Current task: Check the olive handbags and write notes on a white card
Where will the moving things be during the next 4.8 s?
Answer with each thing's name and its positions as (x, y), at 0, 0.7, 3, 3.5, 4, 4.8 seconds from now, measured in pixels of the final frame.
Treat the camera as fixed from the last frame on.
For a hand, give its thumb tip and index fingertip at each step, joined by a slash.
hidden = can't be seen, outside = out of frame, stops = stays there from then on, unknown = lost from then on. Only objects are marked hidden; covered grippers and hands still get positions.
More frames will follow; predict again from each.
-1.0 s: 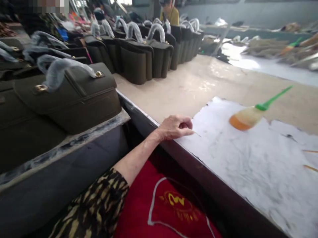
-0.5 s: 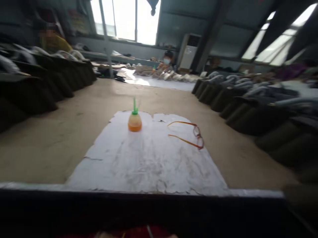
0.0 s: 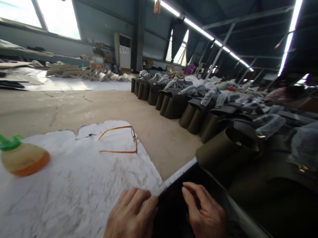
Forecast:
left hand: (148, 207)/(157, 202) (171, 174)/(176, 173) (172, 159)/(172, 163) (171, 158)/(172, 162) (171, 159)/(171, 163) (170, 156)/(171, 160)
right hand: (189, 190)/(185, 187) (196, 170)/(188, 165) unknown

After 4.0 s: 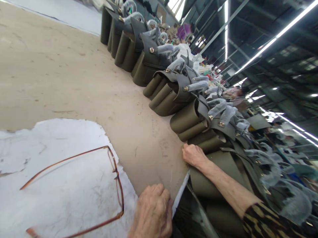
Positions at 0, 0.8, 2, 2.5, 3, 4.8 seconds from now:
brown paper sheet: hidden (173, 134) (179, 143) (177, 138) (177, 134) hidden
left hand: (166, 199)/(167, 206) (166, 197)/(168, 205) (166, 196)/(168, 204) (166, 196)/(168, 205) (167, 197)/(168, 205) (174, 184)/(167, 169)

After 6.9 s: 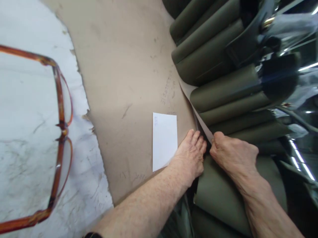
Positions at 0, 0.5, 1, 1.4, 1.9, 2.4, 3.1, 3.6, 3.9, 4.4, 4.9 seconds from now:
white card: (164, 140) (164, 140) (164, 140) (164, 140) (164, 140) (164, 140) (152, 150) (141, 164) (142, 165) (140, 161) (136, 156)
thin black pen: hidden hidden hidden hidden hidden (192, 140) (209, 137) hidden hidden (172, 180) (162, 184)
brown paper sheet: (196, 113) (195, 107) (196, 107) (195, 108) (193, 116) (193, 124) stops
left hand: (203, 158)/(207, 142) (207, 145)/(204, 140) (206, 138)/(203, 136) (214, 146)/(210, 140) (201, 163)/(204, 150) (192, 189)/(193, 165) (155, 191)/(159, 167) outside/(131, 199) (108, 234)/(120, 193) (114, 216)/(121, 183) (112, 213)/(122, 182)
right hand: (217, 139)/(219, 144) (218, 142)/(215, 143) (219, 142)/(215, 142) (219, 141)/(215, 143) (212, 140)/(208, 142) (189, 145)/(192, 152) (212, 146)/(200, 121) unknown

